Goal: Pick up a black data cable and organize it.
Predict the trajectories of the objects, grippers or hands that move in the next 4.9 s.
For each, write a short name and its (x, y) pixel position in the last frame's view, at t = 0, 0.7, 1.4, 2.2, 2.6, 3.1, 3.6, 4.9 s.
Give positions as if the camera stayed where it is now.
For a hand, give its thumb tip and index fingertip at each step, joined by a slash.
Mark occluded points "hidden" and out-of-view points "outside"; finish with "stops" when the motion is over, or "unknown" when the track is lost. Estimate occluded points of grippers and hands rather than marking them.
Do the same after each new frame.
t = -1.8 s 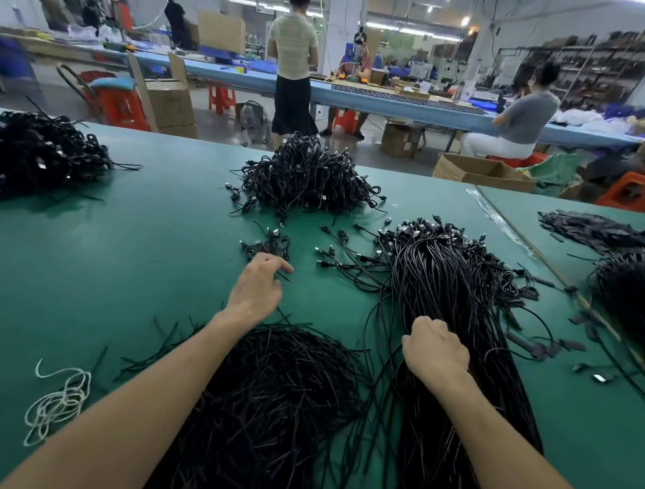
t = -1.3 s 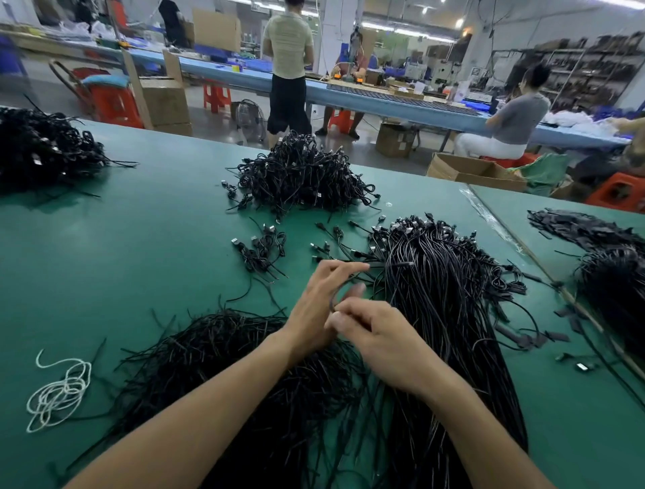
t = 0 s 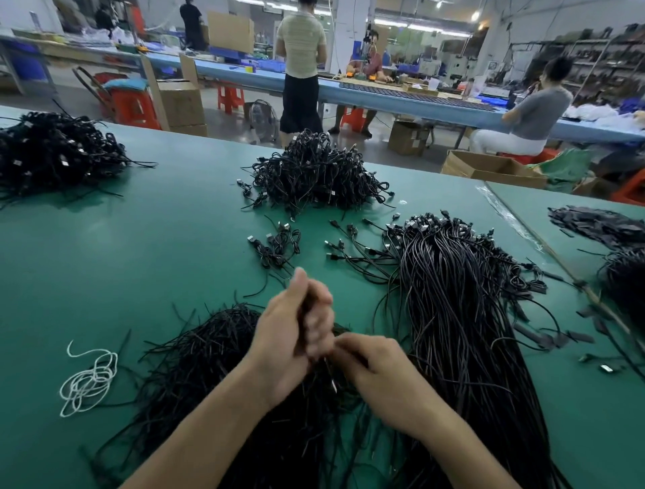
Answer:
black USB cable: (314, 338) (302, 311) (307, 316) (318, 363) (313, 351) (275, 316) (325, 335) (313, 373)
left hand: (307, 269)/(333, 307) (296, 253)/(333, 277) (304, 258)/(342, 270) (344, 311)/(320, 366) (324, 304)/(339, 355) (263, 277)/(290, 331) (324, 296)/(357, 308) (346, 409)/(346, 387)
right hand: (329, 349)/(324, 367) (323, 342)/(317, 360) (311, 356)/(319, 379) (341, 332)/(348, 336) (330, 307)/(333, 319) (349, 362)/(356, 375) (332, 334)/(310, 329) (314, 355)/(315, 351)

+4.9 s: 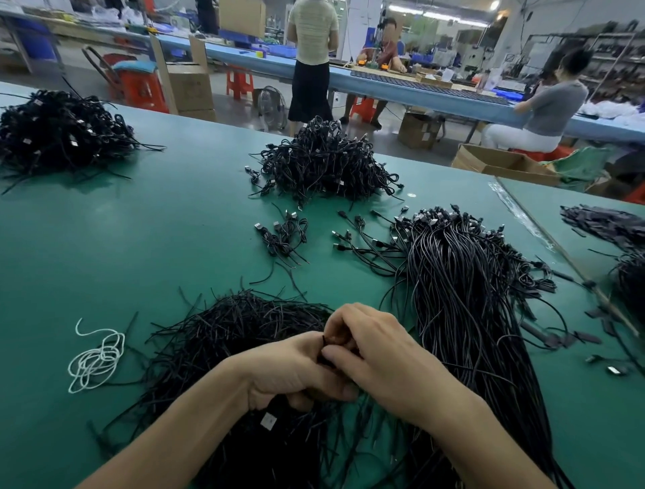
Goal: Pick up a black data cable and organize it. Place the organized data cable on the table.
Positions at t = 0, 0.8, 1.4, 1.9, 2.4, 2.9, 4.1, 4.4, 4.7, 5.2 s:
black USB cable: (321, 361) (326, 357) (338, 312) (349, 312) (351, 311) (353, 321) (291, 225) (280, 236) stops
black USB cable: hidden hidden hidden hidden hidden hidden hidden (405, 297) (358, 311) (361, 271)
left hand: (353, 397)/(353, 376) (346, 337)/(360, 333) (329, 299)/(341, 288) (359, 326)/(340, 308) (333, 315)/(363, 308) (365, 331)/(341, 311) (291, 236)/(295, 214) (301, 247)/(318, 234) (382, 284)/(384, 297) (345, 289)/(307, 287)
right hand: (323, 343)/(323, 339) (350, 319)/(349, 326) (347, 311)/(340, 326) (359, 304)/(355, 312) (355, 313)/(352, 317) (357, 316)/(355, 322) (402, 324)/(418, 324) (401, 301)/(402, 316) (352, 319)/(350, 330) (528, 250)/(490, 278)

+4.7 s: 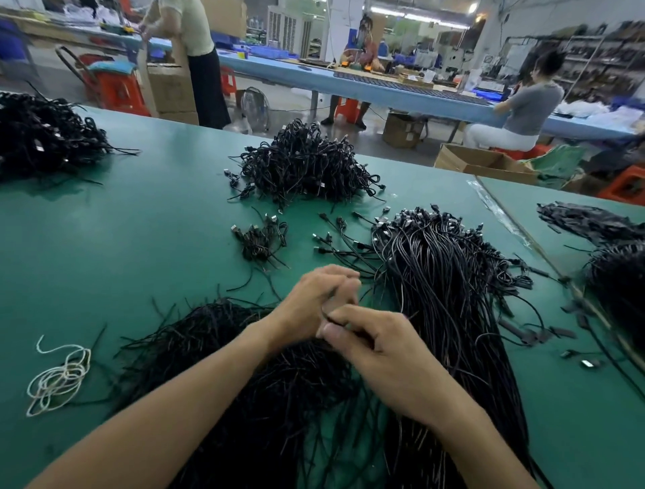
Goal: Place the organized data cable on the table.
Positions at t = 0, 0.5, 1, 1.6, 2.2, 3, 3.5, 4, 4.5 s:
black USB cable: (331, 317) (334, 275) (306, 293) (313, 323) (284, 340) (279, 327) (312, 358) (278, 330) (322, 367)
left hand: (357, 288)/(359, 300) (318, 294)/(279, 294) (314, 306)/(277, 321) (322, 320)/(288, 326) (275, 251)/(299, 278) (295, 258)/(312, 305) (330, 309)/(327, 374) (281, 265)/(314, 292) (338, 321)/(346, 370)
right hand: (321, 326)/(320, 338) (497, 250)/(462, 278) (368, 336)/(410, 222) (325, 323)/(327, 328) (320, 339)/(319, 361) (322, 335)/(306, 338) (320, 337)/(330, 344) (312, 347)/(309, 361) (330, 350)/(333, 352)

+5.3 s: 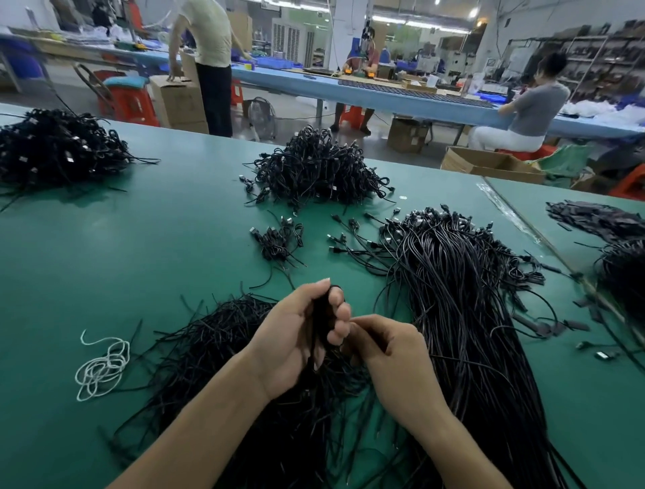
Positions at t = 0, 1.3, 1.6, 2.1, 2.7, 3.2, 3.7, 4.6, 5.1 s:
black USB cable: (321, 321) (306, 346) (321, 340) (302, 337) (279, 307) (288, 310) (325, 330) (325, 320) (322, 349)
black twist tie: hidden hidden hidden hidden hidden (374, 368) (309, 316) hidden hidden
left hand: (331, 281)/(333, 304) (325, 301)/(304, 337) (332, 294)/(311, 334) (302, 304)/(323, 328) (270, 273)/(288, 322) (292, 293)/(288, 310) (320, 289)/(356, 300) (318, 280)/(335, 330) (347, 298)/(331, 357)
right hand: (345, 325)/(336, 333) (327, 323)/(313, 319) (333, 321)/(319, 316) (331, 331)/(326, 337) (343, 370)/(343, 357) (376, 360)/(366, 359) (338, 329)/(321, 320) (335, 359)/(326, 346) (336, 340)/(329, 340)

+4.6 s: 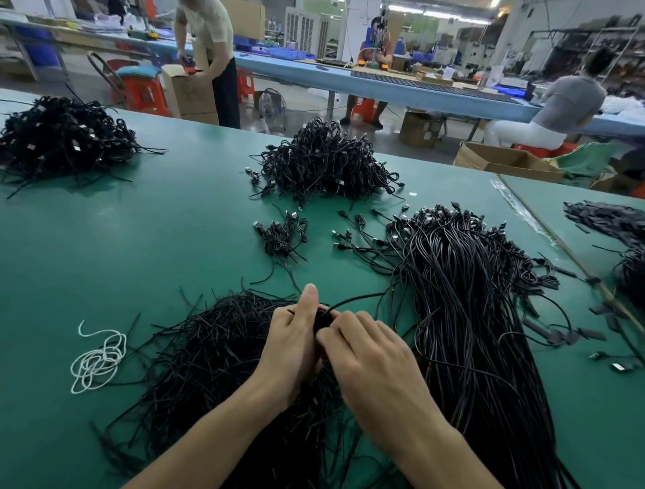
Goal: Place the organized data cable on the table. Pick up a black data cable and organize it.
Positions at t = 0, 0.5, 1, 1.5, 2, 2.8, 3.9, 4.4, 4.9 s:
black USB cable: (324, 323) (314, 352) (324, 367) (333, 381) (342, 393) (316, 393) (346, 358) (371, 317) (356, 327)
left hand: (319, 280)/(334, 334) (347, 302)/(329, 363) (368, 402)/(356, 383) (375, 389)/(362, 386) (362, 424)/(353, 416) (353, 369)/(361, 378) (358, 340)/(375, 337) (361, 319)/(363, 323) (316, 285)/(362, 316)
right hand: (334, 363)/(324, 350) (335, 344)/(327, 343) (360, 370)/(336, 366) (353, 369)/(335, 370) (331, 375)/(335, 382) (349, 361)/(356, 364) (368, 337)/(368, 341) (363, 320)/(378, 323) (354, 339)/(375, 342)

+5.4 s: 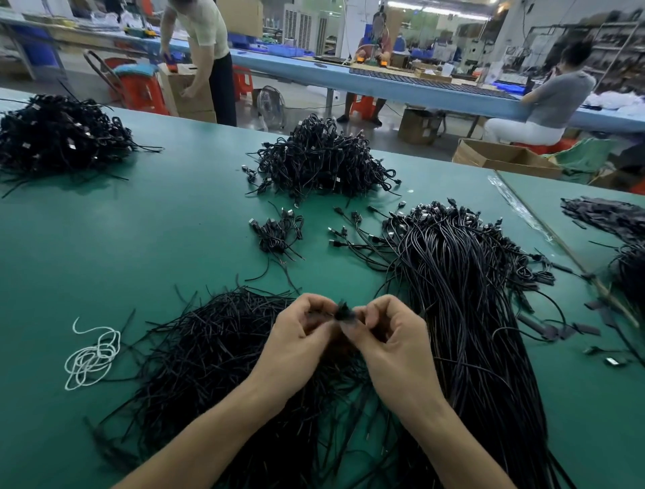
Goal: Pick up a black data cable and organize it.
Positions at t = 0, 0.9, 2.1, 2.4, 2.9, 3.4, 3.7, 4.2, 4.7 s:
black USB cable: (344, 318) (337, 317) (273, 225) (284, 228) (272, 231) stops
black USB cable: hidden hidden hidden (417, 297) (360, 288) (323, 287) (312, 276) (352, 237) (338, 286)
left hand: (340, 316)/(335, 311) (317, 311)/(331, 310) (283, 235)/(266, 219) (283, 234)/(278, 223) (395, 273)/(395, 283) (294, 189)/(285, 229) (304, 188)/(296, 226) (297, 200)/(259, 237) (340, 283)/(313, 290)
right hand: (343, 322)/(366, 331) (342, 326)/(358, 341) (431, 328)/(436, 323) (419, 294)/(417, 304) (344, 309)/(354, 330) (409, 314)/(408, 336) (359, 352)/(354, 370) (487, 243)/(458, 260) (322, 316)/(335, 255)

